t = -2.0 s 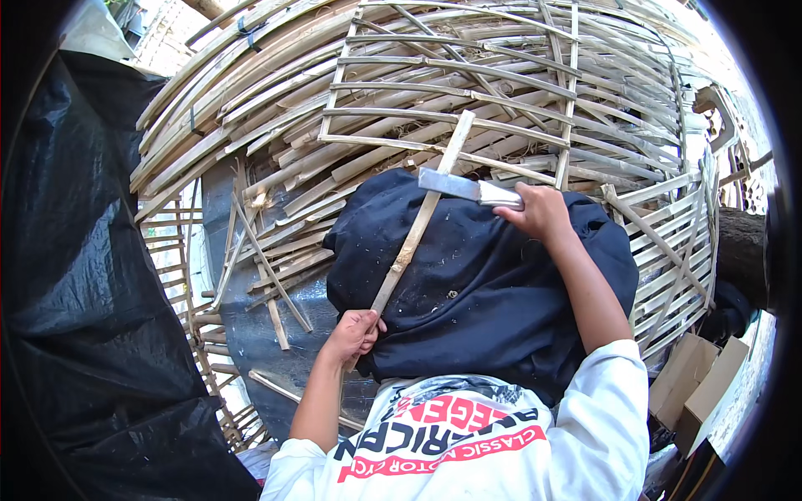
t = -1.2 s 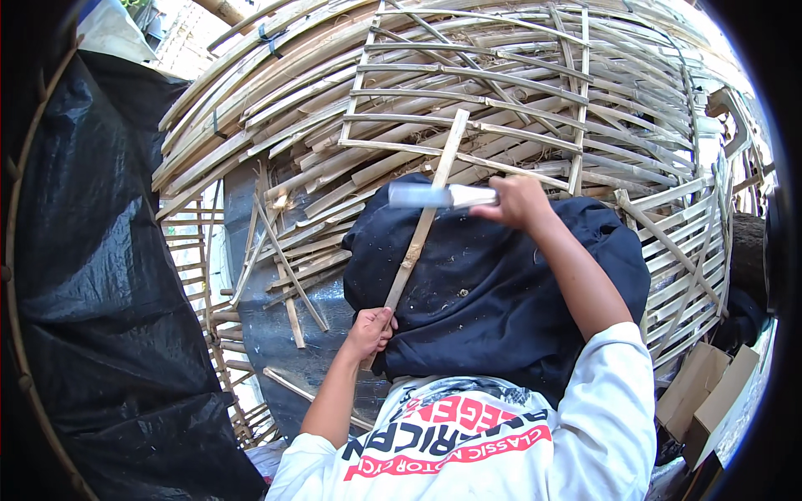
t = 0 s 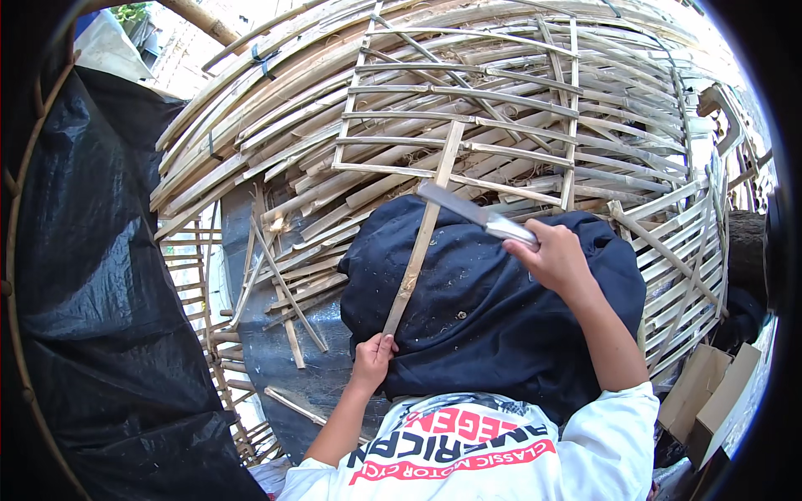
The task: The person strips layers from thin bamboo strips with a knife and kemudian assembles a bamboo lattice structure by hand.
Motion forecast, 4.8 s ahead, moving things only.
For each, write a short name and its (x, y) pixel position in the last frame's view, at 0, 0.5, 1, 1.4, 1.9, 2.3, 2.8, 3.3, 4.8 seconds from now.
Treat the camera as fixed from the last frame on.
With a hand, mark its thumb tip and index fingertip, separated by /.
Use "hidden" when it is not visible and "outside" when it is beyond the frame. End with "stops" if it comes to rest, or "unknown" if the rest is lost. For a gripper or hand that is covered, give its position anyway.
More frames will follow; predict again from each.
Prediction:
flat bamboo strip: (416, 257) (421, 258) (419, 254) (420, 254) (429, 254) (418, 257) (342, 212) (388, 263) (417, 234)
broad metal knife: (486, 219) (477, 154) (423, 269) (469, 149) (534, 113) (541, 216) (499, 277) (600, 261) (429, 265)
left hand: (390, 334)/(394, 350) (394, 331)/(395, 344) (397, 334)/(395, 346) (398, 333)/(395, 343) (405, 332)/(400, 345) (394, 330)/(394, 347) (399, 283)/(427, 278) (434, 366)/(396, 349) (408, 322)/(396, 343)
right hand: (506, 243)/(529, 243) (498, 175)/(529, 174) (453, 282)/(489, 268) (487, 171)/(521, 171) (545, 130)/(573, 148) (537, 257)/(551, 266) (467, 342)/(483, 328) (558, 315)/(573, 307) (458, 285)/(482, 266)

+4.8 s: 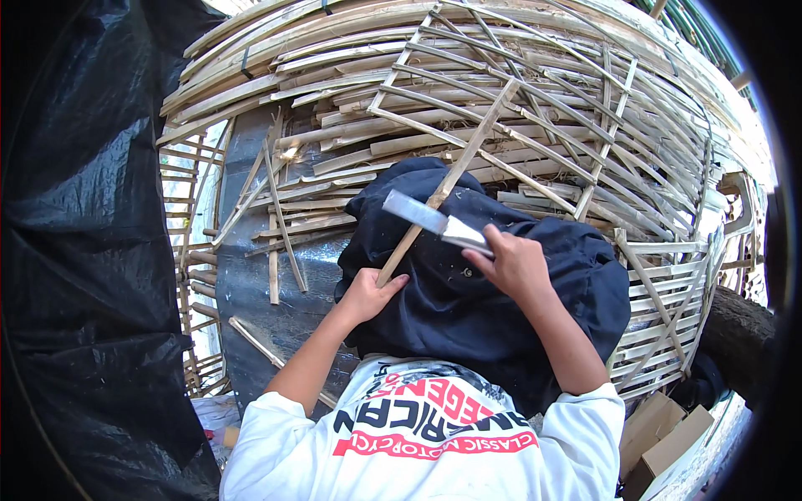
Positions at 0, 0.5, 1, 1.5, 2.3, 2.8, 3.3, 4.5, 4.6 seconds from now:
flat bamboo strip: (440, 194) (437, 190) (432, 188) (428, 188) (430, 184) (436, 179) (432, 186) (438, 217) (435, 218)
broad metal knife: (445, 227) (455, 214) (426, 235) (450, 196) (460, 191) (532, 139) (529, 196) (455, 208) (449, 211)
left hand: (407, 277)/(388, 296) (404, 267)/(394, 291) (408, 267)/(390, 290) (407, 262)/(389, 288) (405, 256)/(386, 285) (411, 259)/(390, 286) (400, 268)/(379, 295) (400, 291)/(383, 314) (401, 291)/(385, 312)
right hand: (469, 254)/(495, 243) (473, 236)/(503, 229) (450, 252)/(481, 244) (468, 223)/(498, 221) (481, 215)/(512, 209) (528, 172)/(547, 187) (531, 219)/(530, 241) (477, 230)/(513, 226) (473, 228)/(508, 222)

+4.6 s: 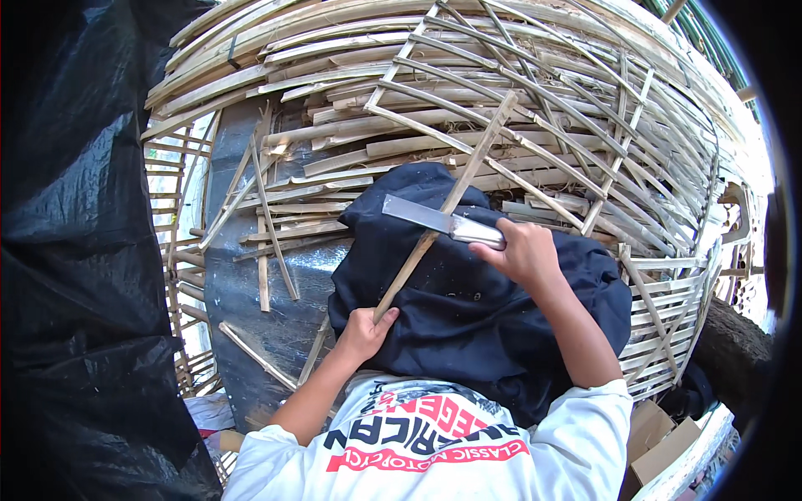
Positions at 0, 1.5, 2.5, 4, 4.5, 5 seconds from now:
flat bamboo strip: (434, 229) (430, 214) (433, 218) (425, 214) stops
broad metal knife: (450, 225) (542, 187) (534, 194) (521, 196) (498, 223) (489, 212)
left hand: (397, 308)/(380, 328) (380, 285)/(369, 316) (356, 280)/(349, 307) (370, 303)/(347, 303) (375, 317)/(354, 304) (377, 311)/(354, 302)
right hand: (476, 245)/(512, 238) (553, 213)/(556, 223) (557, 216)/(541, 239) (541, 219)/(524, 248) (518, 240)/(506, 267) (511, 230)/(500, 257)

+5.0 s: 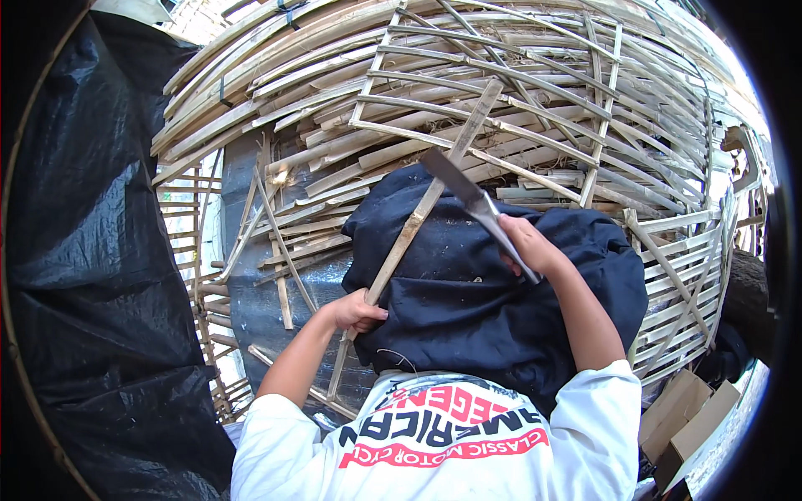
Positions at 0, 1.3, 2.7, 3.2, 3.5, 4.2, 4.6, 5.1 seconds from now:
broad metal knife: (479, 203) (497, 180) (462, 201) (476, 183) (467, 205) (487, 190) (467, 227) (462, 234)
left hand: (389, 316)/(367, 310) (383, 319)/(375, 312) (386, 319)/(373, 315) (386, 317)/(372, 312) (387, 322)/(388, 315) (390, 323)/(377, 318) stops
right hand: (502, 216)/(498, 245) (516, 195)/(513, 218) (485, 213)/(483, 241) (495, 199)/(494, 227) (489, 216)/(493, 239) (511, 199)/(512, 227) (487, 239)/(491, 259) (482, 242)/(490, 267)

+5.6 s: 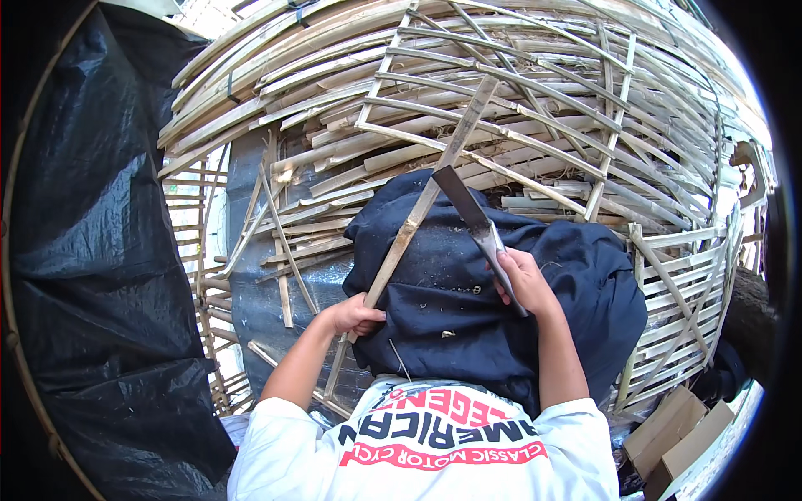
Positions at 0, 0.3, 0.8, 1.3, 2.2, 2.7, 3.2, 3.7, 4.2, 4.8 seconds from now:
flat bamboo strip: (416, 217) (417, 224) (410, 234) (415, 240) (428, 234) (426, 233) (422, 239) (427, 232) (431, 233) (437, 239)
broad metal knife: (481, 228) (489, 229) (450, 223) (481, 155) (500, 139) (553, 181) (451, 212) (608, 107) (508, 126) (460, 220)
left hand: (388, 315)/(370, 314) (374, 319)/(354, 322) (380, 320)/(360, 333) (383, 326)/(371, 335) (394, 321)/(372, 333) (395, 325)/(372, 337) (391, 315)/(378, 336) (393, 312)/(384, 333) (392, 310)/(382, 329) (387, 311)/(372, 335)
right hand: (500, 249)/(492, 272) (496, 261)/(504, 259) (466, 243)/(499, 233) (492, 177)/(526, 164) (510, 159)/(542, 151) (553, 205)/(577, 215) (464, 234)/(502, 229) (610, 121)/(627, 157) (520, 145)/(550, 156) (476, 237)/(517, 222)

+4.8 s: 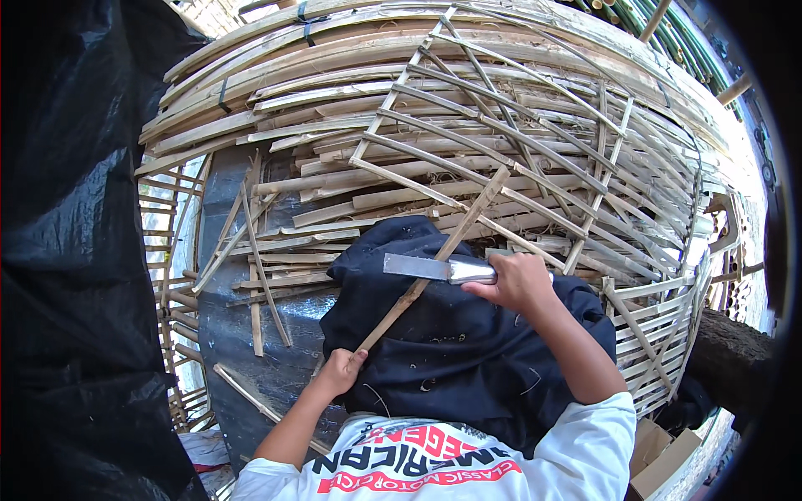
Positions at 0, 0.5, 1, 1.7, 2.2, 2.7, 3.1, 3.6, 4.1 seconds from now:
flat bamboo strip: (420, 283) (419, 279) (418, 279) (414, 280) (400, 277) (419, 308) (423, 304) (427, 307) (435, 304)
broad metal knife: (449, 271) (641, 205) (504, 260) (647, 227) (551, 295) (525, 301) (520, 312) (523, 308) (504, 317)
left hand: (367, 352)/(349, 373) (369, 346)/(356, 371) (364, 339)/(350, 369) (364, 340)/(347, 370) (357, 340)/(339, 365) (360, 358)/(337, 368) (360, 352)/(335, 361) (363, 350)/(333, 363) (367, 350)/(343, 362)
right hand: (463, 289)/(502, 276) (643, 222)/(645, 247) (510, 286)/(530, 282) (640, 247)/(646, 266) (535, 327)/(549, 326) (524, 335)/(520, 326) (521, 338)/(516, 344) (526, 335)/(523, 339) (503, 347)/(506, 344)

